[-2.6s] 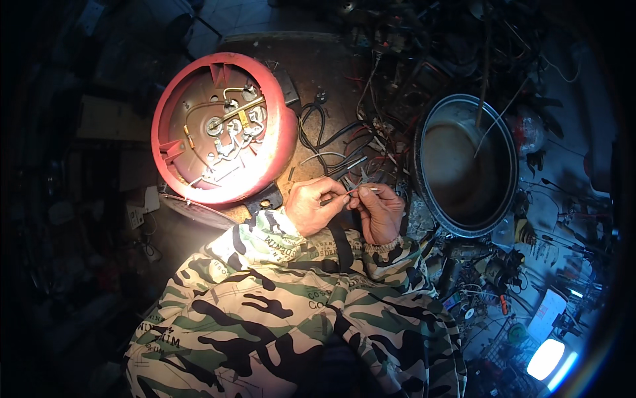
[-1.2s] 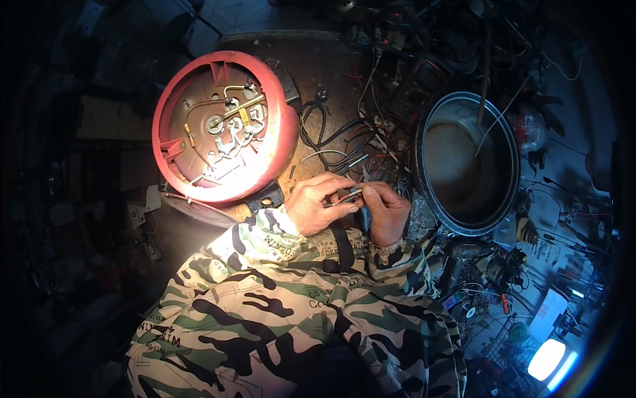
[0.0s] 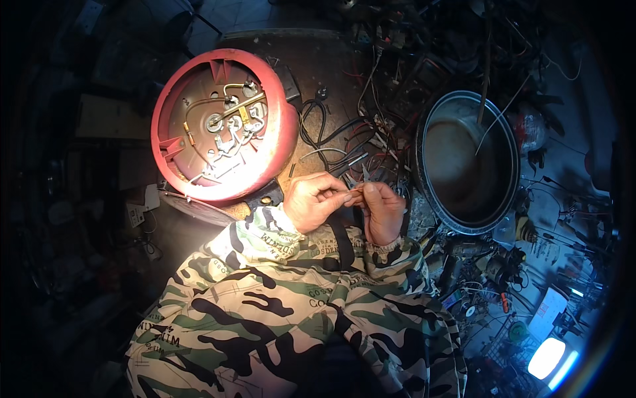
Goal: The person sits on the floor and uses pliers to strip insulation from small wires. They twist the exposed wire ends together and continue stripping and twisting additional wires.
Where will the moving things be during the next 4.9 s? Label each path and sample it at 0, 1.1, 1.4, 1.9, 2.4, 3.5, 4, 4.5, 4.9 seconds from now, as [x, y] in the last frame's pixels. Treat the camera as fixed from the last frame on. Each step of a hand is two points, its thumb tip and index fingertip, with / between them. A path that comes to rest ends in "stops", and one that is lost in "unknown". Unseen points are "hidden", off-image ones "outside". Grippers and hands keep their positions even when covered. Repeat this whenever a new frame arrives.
metal wire stripper pliers: [365, 178] [390, 208] [358, 218] [354, 210] stops
short thin red wire: [353, 191] [335, 170] [338, 175] [341, 183] [341, 184] stops
left hand: [347, 196]/[344, 191] [329, 185]/[333, 177] [331, 186]/[333, 179] [332, 192]/[335, 186] [331, 193]/[334, 188] [331, 194]/[328, 190] [331, 198]/[331, 198] [327, 198]/[325, 206] [327, 197]/[325, 205]
right hand: [369, 186]/[357, 186] [379, 230]/[386, 205] [366, 235]/[376, 202] [361, 235]/[372, 199] [360, 235]/[371, 199] [352, 234]/[355, 210] [351, 233]/[355, 209] [356, 235]/[365, 200] [356, 236]/[365, 201]

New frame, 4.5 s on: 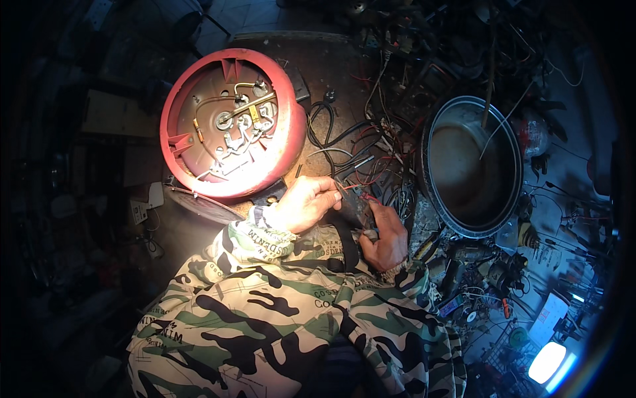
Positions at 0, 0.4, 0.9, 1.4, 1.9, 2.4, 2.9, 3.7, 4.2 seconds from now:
metal wire stripper pliers: [358, 212] [358, 212] [357, 212] [359, 218] [385, 199] [384, 190] [375, 186] stops
short thin red wire: [349, 187] [348, 189] [348, 189] [350, 190] [353, 191] [356, 192] [350, 197] [348, 195] [362, 200]
left hand: [337, 198]/[335, 206] [338, 197]/[335, 205] [338, 201]/[333, 203] [354, 207]/[337, 205] [349, 201]/[335, 202] [346, 194]/[354, 193] [338, 196]/[344, 196] [342, 204]/[346, 198] [349, 209]/[354, 200]
right hand: [364, 236]/[374, 201] [364, 237]/[374, 202] [363, 237]/[373, 202] [356, 234]/[359, 209] [368, 218]/[376, 196] [381, 192]/[394, 176] [384, 173]/[384, 172] [355, 199]/[354, 196] [368, 190]/[373, 207]

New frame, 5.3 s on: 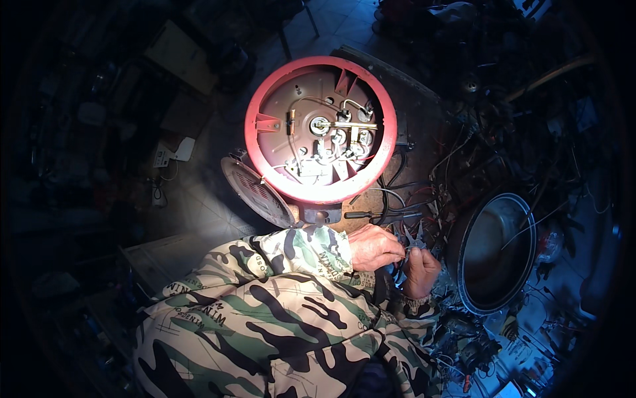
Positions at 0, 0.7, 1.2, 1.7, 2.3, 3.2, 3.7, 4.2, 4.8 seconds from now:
short thin red wire: [406, 256] [402, 259] [405, 258] [404, 253] [404, 249] [402, 260] [407, 251] [406, 230] [399, 229]
left hand: [396, 258]/[399, 256] [393, 260]/[398, 256] [396, 258]/[401, 255] [397, 259]/[400, 258] [395, 250]/[396, 247] [390, 258]/[394, 255] [400, 253]/[402, 249] [400, 232]/[399, 235] [393, 234]/[388, 239]
right hand: [406, 253]/[408, 260] [407, 260]/[408, 262] [410, 257]/[406, 256] [411, 253]/[408, 261] [413, 254]/[422, 245] [403, 264]/[412, 255] [413, 256]/[415, 251] [402, 248]/[406, 238] [428, 235]/[421, 236]

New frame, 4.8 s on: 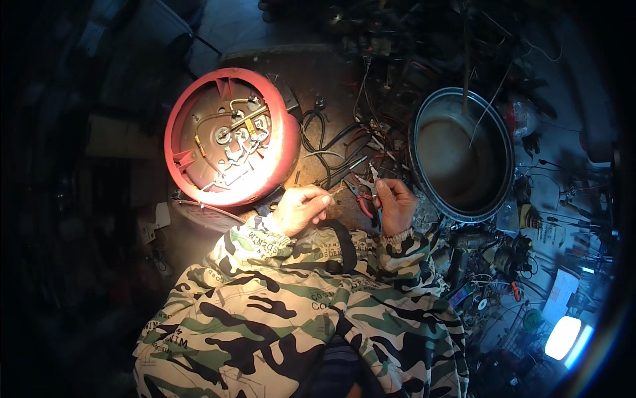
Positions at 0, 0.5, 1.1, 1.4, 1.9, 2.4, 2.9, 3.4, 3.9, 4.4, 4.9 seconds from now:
metal wire stripper pliers: [374, 187] [374, 187] [374, 187] [374, 187] [386, 188] [362, 215] [356, 208] stops
short thin red wire: [336, 191] [341, 189] [340, 193] [337, 181] stops
left hand: [329, 199]/[331, 205] [331, 196]/[337, 201] [335, 197]/[340, 202] [326, 187]/[332, 191] [327, 186]/[333, 186] [325, 184]/[331, 184] [327, 188]/[332, 184] stops
right hand: [378, 182]/[374, 185] [364, 204]/[378, 182] [345, 196]/[341, 191] [367, 200]/[387, 172] [389, 213]/[404, 188] [366, 228]/[377, 201] stops

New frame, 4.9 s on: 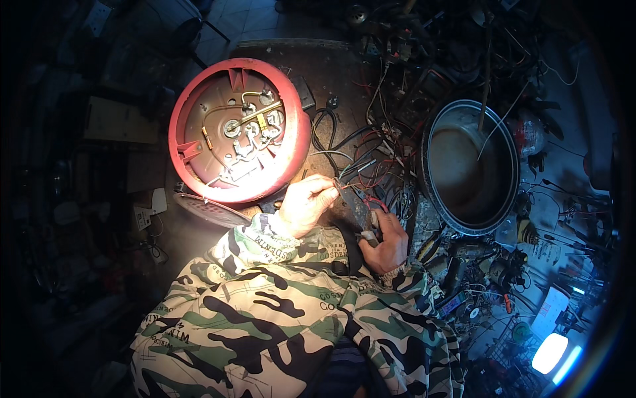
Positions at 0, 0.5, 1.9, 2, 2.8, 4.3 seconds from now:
metal wire stripper pliers: [360, 212] [361, 212] [388, 211] [389, 210] [391, 196] [391, 196]
short thin red wire: [345, 186] [346, 188] hidden hidden [349, 205] hidden
short grey insulating sleeve: hidden hidden [319, 194] [320, 194] [353, 199] [329, 207]
left hand: [336, 192]/[337, 192] [337, 192]/[339, 194] [346, 199]/[322, 199] [346, 198]/[323, 198] [338, 208]/[340, 209] [318, 219]/[320, 219]

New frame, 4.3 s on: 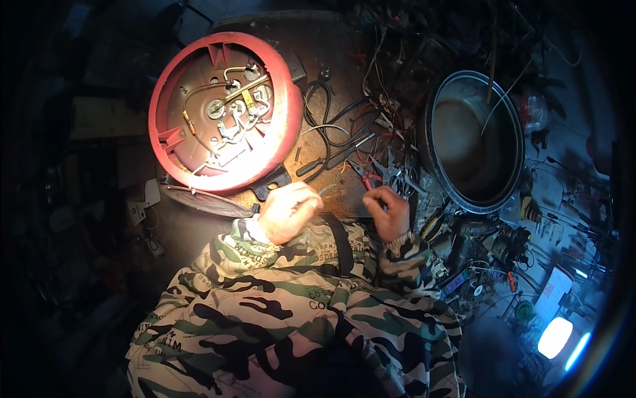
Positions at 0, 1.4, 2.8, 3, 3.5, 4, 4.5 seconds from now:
metal wire stripper pliers: [389, 175] [389, 175] [388, 205] [381, 199] [376, 196] stops
short thin red wire: hidden [358, 182] [348, 170] [352, 170] stops
left hand: [314, 203]/[317, 203] [335, 199]/[339, 184] [346, 180]/[345, 170] [345, 183]/[346, 172] [346, 187]/[349, 175] stops
right hand: [365, 202]/[367, 196] [359, 190]/[355, 187] [391, 218]/[397, 184] [385, 220]/[392, 183] [381, 221]/[389, 183] [383, 223]/[389, 186] [382, 225]/[388, 189]

